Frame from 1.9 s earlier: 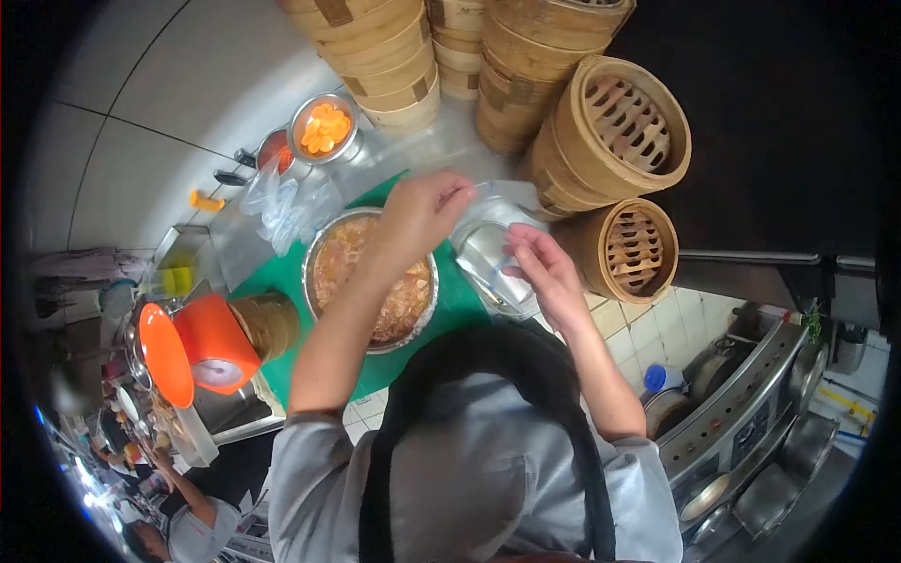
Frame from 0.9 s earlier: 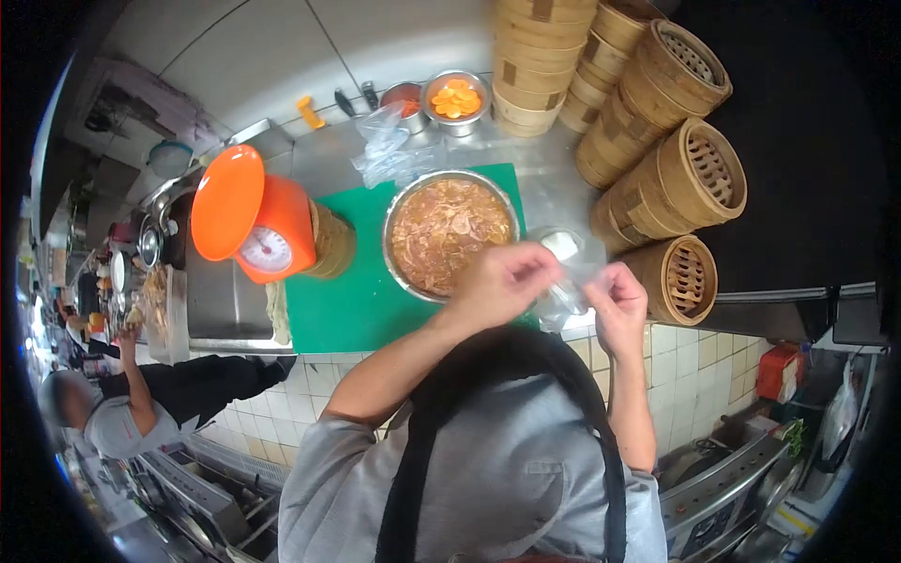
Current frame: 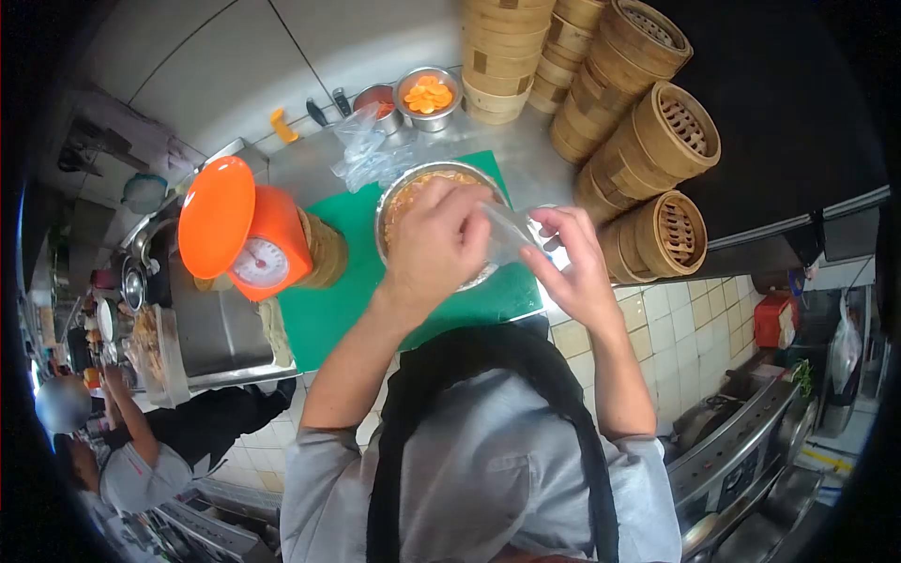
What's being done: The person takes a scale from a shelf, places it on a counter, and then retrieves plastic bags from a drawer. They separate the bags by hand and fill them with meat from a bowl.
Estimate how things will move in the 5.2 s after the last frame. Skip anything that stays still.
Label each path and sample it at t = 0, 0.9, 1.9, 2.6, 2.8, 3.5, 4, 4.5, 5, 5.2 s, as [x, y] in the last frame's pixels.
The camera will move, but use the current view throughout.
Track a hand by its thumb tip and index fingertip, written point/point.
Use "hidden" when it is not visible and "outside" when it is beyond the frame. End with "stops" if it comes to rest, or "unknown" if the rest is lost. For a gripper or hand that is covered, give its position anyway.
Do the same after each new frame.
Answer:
clear plastic bag: [507, 234] [499, 237] [474, 229] [523, 223] [516, 217] [398, 151] hidden hidden hidden hidden
left hand: [476, 209]/[486, 195] [472, 213]/[473, 205] [489, 258]/[479, 217] [506, 219]/[508, 194] [490, 235]/[491, 217] [398, 158]/[393, 146] [465, 120]/[456, 105] [556, 245]/[553, 239] [563, 232]/[563, 227] [570, 231]/[576, 221]
right hand: [529, 253]/[537, 215] [541, 236]/[515, 207] [522, 234]/[532, 197] [553, 206]/[543, 182] [558, 203]/[537, 187] [577, 224]/[569, 215] [594, 256]/[585, 248] [610, 271]/[603, 263] [596, 263]/[595, 250] [597, 260]/[608, 238]

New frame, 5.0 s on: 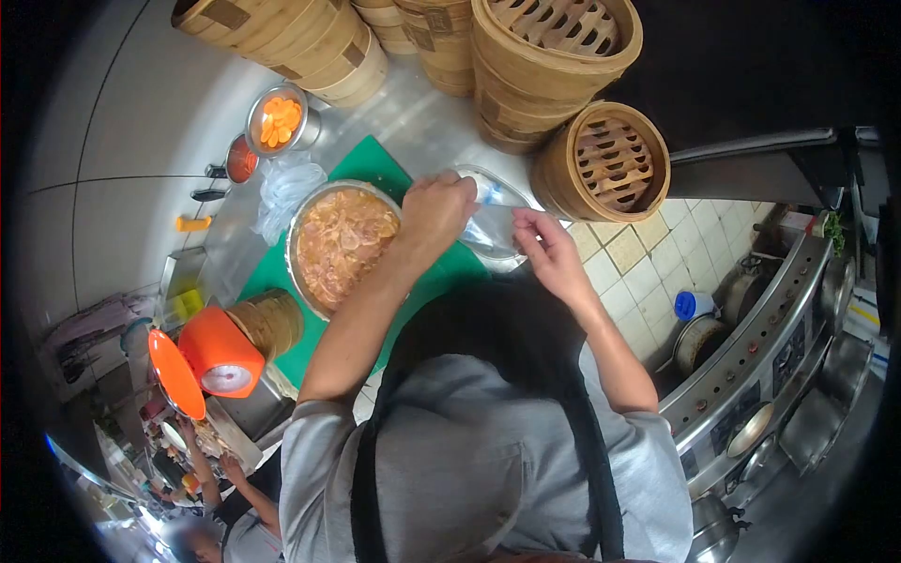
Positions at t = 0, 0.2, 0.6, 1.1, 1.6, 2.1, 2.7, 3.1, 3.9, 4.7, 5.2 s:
clear plastic bag: [491, 222] [494, 223] [483, 225] [486, 226] [480, 232] [415, 194] [418, 190] [459, 230] [421, 195] [468, 223] [458, 208]
left hand: [468, 209]/[464, 204] [468, 213]/[468, 202] [465, 224]/[460, 213] [453, 216]/[462, 206] [447, 228]/[458, 215] [333, 186]/[325, 173] [376, 178]/[352, 183] [453, 236]/[418, 237] [386, 182]/[369, 157] [438, 250]/[445, 225] [427, 201]/[426, 180]
right hand: [519, 234]/[515, 215] [516, 234]/[524, 198] [502, 243]/[504, 210] [515, 230]/[516, 199] [496, 244]/[492, 217] [508, 230]/[512, 196] [514, 248]/[517, 205] [491, 212]/[485, 184] [473, 176]/[471, 164] [506, 187]/[498, 163] [492, 201]/[494, 156]

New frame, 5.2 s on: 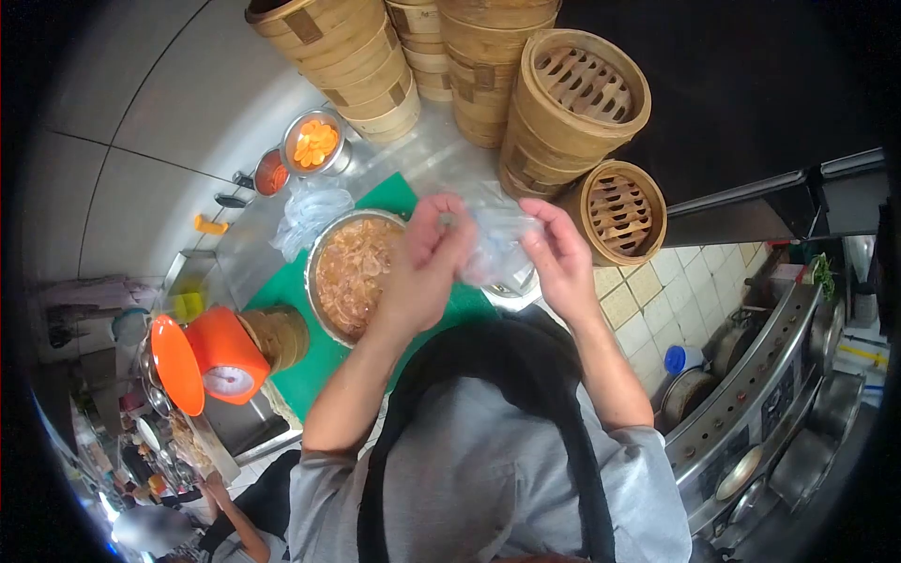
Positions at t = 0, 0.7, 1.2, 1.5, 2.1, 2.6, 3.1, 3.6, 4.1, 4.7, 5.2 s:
clear plastic bag: [493, 239] [460, 223] [459, 249] [447, 246] [416, 235] hidden hidden hidden hidden hidden hidden
clear plastic bag: hidden hidden hidden hidden hidden hidden [483, 235] [479, 245] [491, 292] [511, 264] [436, 285]
left hand: [471, 228]/[470, 212] [412, 215]/[415, 198] [449, 276]/[425, 262] [426, 259]/[405, 241] [367, 246]/[365, 234] [345, 206]/[330, 183] [448, 194]/[451, 190] [429, 230]/[441, 225] [461, 257]/[483, 222] [504, 308]/[498, 302] [437, 256]/[418, 248]
right hand: [521, 237]/[524, 199] [525, 245]/[528, 196] [486, 270]/[477, 232] [482, 272]/[472, 257] [481, 260]/[478, 224] [518, 271]/[517, 246] [519, 270]/[519, 251] [528, 238]/[514, 204] [512, 269]/[496, 239] [512, 299]/[515, 293] [493, 304]/[499, 265]

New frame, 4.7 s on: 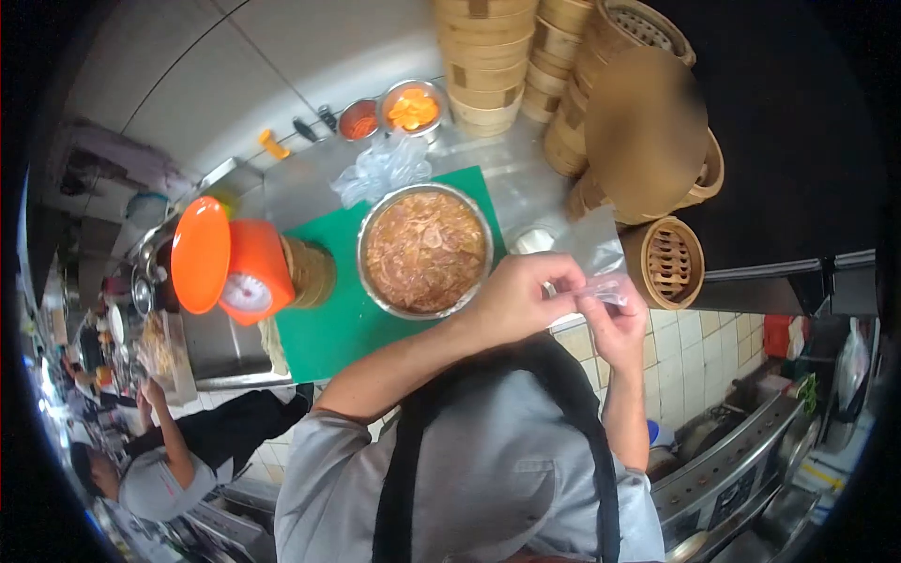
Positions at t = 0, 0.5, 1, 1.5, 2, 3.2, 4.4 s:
clear plastic bag: [594, 265] [534, 259] [549, 240] [546, 267] [522, 240] [529, 276] [397, 160]
left hand: [578, 300]/[576, 293] [545, 234]/[532, 221] [514, 272]/[530, 254] [505, 240]/[510, 223] [493, 263]/[498, 248] [515, 283]/[518, 259] [387, 171]/[398, 161]
right hand: [584, 295]/[586, 292] [575, 291]/[594, 258] [600, 261]/[599, 246] [596, 257]/[577, 239] [563, 257]/[555, 234] [559, 255]/[563, 228] [572, 267]/[570, 248]

